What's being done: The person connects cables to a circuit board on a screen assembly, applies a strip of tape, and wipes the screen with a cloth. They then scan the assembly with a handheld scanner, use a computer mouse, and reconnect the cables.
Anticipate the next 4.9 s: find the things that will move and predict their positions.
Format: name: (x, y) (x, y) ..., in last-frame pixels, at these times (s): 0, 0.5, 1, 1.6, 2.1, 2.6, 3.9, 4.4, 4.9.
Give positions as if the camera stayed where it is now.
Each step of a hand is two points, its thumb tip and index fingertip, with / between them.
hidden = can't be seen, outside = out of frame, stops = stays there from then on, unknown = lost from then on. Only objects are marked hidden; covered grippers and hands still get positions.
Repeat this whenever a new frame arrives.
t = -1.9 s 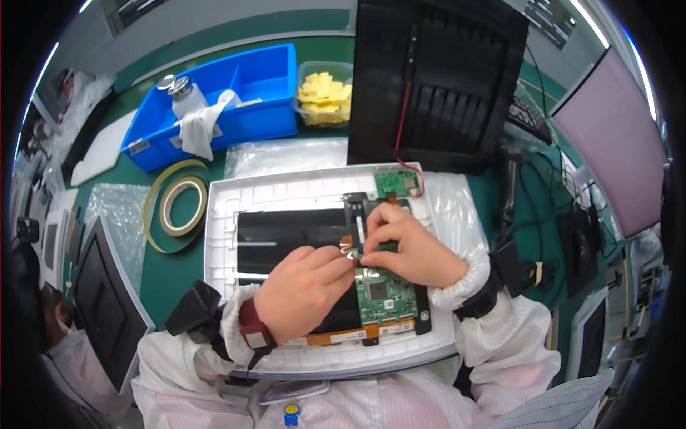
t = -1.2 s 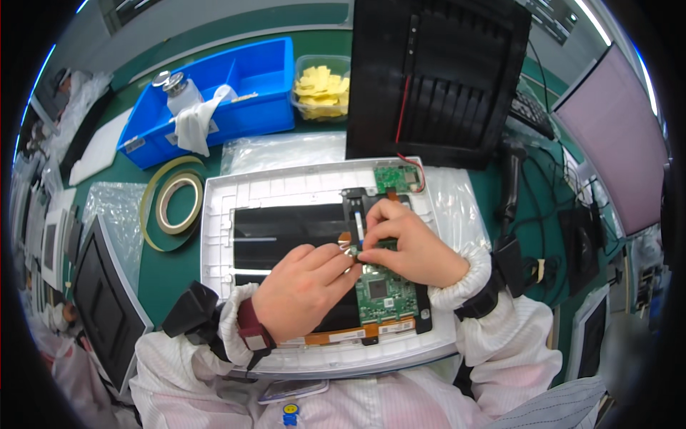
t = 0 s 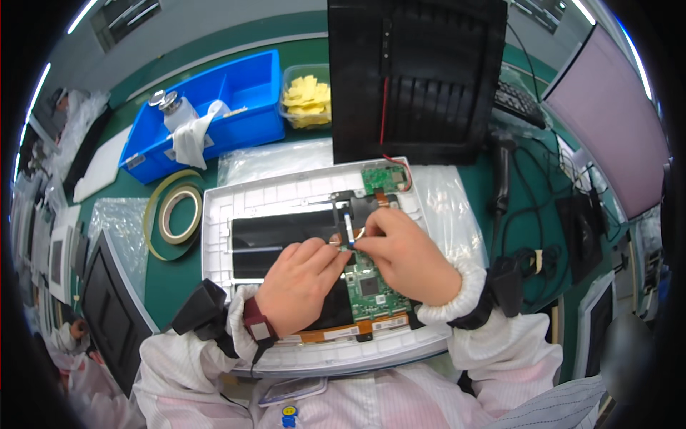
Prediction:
long black tape strip with yellow backing: (151, 203) (151, 203) (151, 203) (171, 179) (290, 284) (316, 332) (305, 318) (269, 324) (263, 324)
left hand: (324, 281)/(345, 254) (322, 285)/(347, 266) (209, 203)/(217, 191) (160, 184)/(159, 186) (268, 299)/(265, 300) (345, 335)/(343, 314) (345, 318)/(340, 317) (348, 326)/(345, 327) (345, 321)/(341, 324)
right hand: (371, 253)/(365, 250) (374, 272)/(356, 260) (377, 274)/(367, 271) (377, 258)/(366, 254) (373, 263)/(354, 252) (385, 307)/(380, 300) (402, 303)/(400, 297) (373, 322)/(374, 311) (363, 324)/(366, 324)

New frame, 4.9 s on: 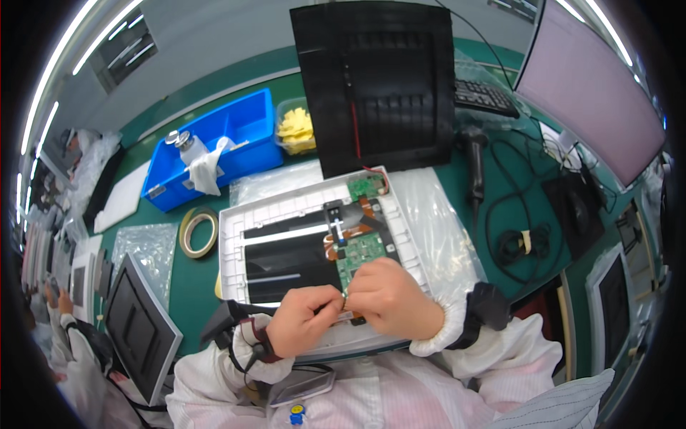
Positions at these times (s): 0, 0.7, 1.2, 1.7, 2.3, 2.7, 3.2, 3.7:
long black tape strip with yellow backing: (268, 310) (181, 235) stops
short black tape piece: hidden (357, 303) (356, 313) (356, 315) (353, 308) (353, 305) (353, 303) (375, 257)
left hand: (339, 308)/(337, 311) (342, 315)/(344, 309) (348, 322)/(352, 316) (349, 323)/(351, 318) (347, 314)/(346, 309) (343, 311)/(346, 305) (342, 308)/(345, 302) (308, 271)/(308, 269)
right hand: (355, 309)/(356, 308) (363, 306)/(356, 302) (363, 315)/(357, 307) (362, 316)/(358, 308) (359, 312)/(357, 304) (358, 305)/(359, 301) (357, 303)/(358, 299) (395, 257)/(387, 257)

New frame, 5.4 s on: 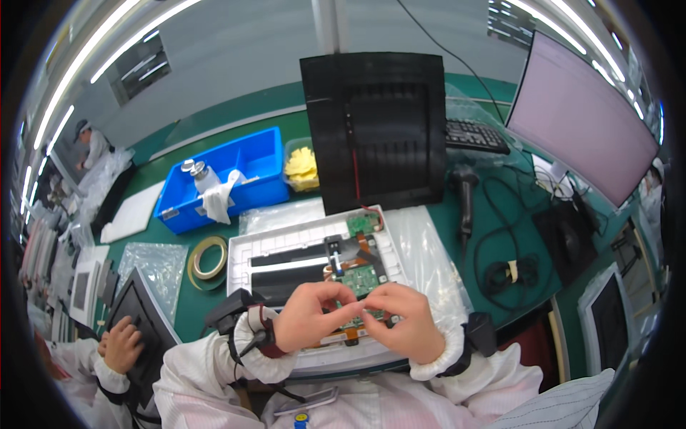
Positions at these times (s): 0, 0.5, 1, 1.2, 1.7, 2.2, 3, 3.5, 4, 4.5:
short black tape piece: (362, 311) (338, 323) (338, 344) (340, 347) (357, 315) (361, 324) stops
left hand: (356, 309)/(355, 307) (336, 326)/(336, 323) (330, 352)/(330, 350) (328, 356)/(328, 355) (331, 319)/(325, 319) (339, 328)/(333, 329) stops
right hand: (366, 313)/(364, 304) (380, 314)/(380, 292) (357, 330)/(347, 321) (355, 332)/(352, 327) (382, 318)/(386, 315) (381, 321)/(388, 316) stops

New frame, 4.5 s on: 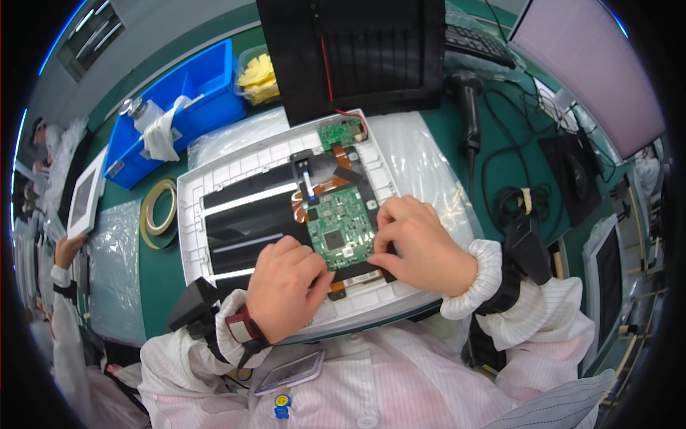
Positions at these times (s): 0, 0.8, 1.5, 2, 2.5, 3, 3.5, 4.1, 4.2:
left hand: (326, 277)/(317, 281) (325, 278)/(313, 283) (328, 309)/(344, 275) (325, 301)/(349, 269) (327, 312)/(345, 271) (340, 314)/(355, 269) (335, 319)/(345, 274) (321, 329)/(334, 287) (321, 328)/(334, 287)
right hand: (376, 262)/(386, 256) (374, 260)/(386, 256) (376, 262)/(386, 257) (378, 259)/(383, 251) (373, 324)/(364, 278) (371, 317)/(376, 263) (377, 323)/(375, 275) (362, 333)/(356, 290) (362, 332)/(357, 289)

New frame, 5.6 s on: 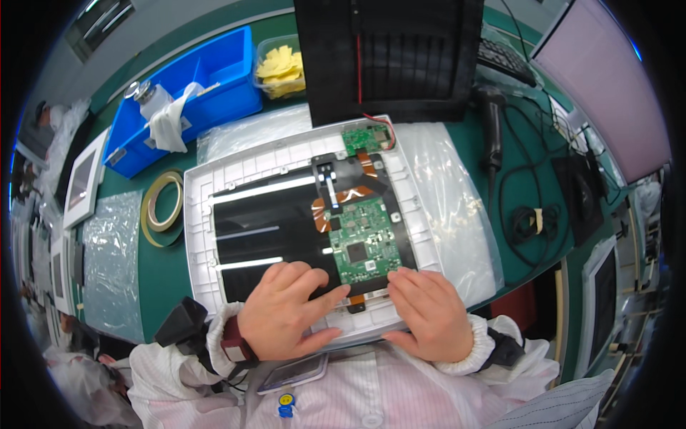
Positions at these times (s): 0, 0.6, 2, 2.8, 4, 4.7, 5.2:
white wiping cloth: (168, 122) (168, 122) (168, 122) (174, 114) (122, 134) (154, 92) (152, 95)
left hand: (333, 334)/(344, 291) (341, 334)/(352, 289) (162, 251)/(145, 217) (176, 116)/(172, 115) (131, 97)/(125, 95) (151, 102)/(159, 94) (148, 105)/(159, 93)
right hand: (382, 336)/(391, 290) (373, 329)/(384, 283) (505, 123)/(499, 114) (516, 155)/(510, 144) (505, 197)/(500, 184) (502, 214)/(498, 211) (503, 216)/(497, 215)

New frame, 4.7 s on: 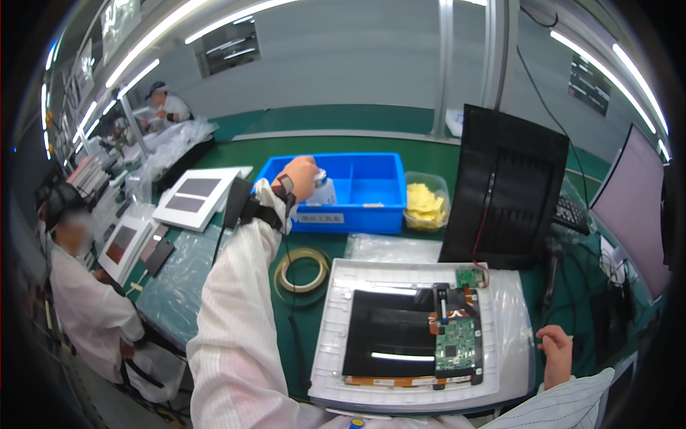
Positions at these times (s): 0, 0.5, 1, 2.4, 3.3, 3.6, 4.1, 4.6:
white wiping cloth: (319, 178) (319, 180) (274, 290) (361, 310) (355, 285) (352, 363) (376, 310) (370, 368)
left hand: (309, 181)/(316, 178) (308, 184)/(318, 179) (269, 292)/(287, 275) (348, 317)/(360, 312) (349, 288)/(356, 285) (338, 369)/(352, 367) (364, 315)/(373, 311) (354, 371)/(369, 370)
right hand: (544, 338)/(541, 337) (544, 340)/(540, 339) (407, 399)/(403, 384) (385, 408)/(380, 391) stops

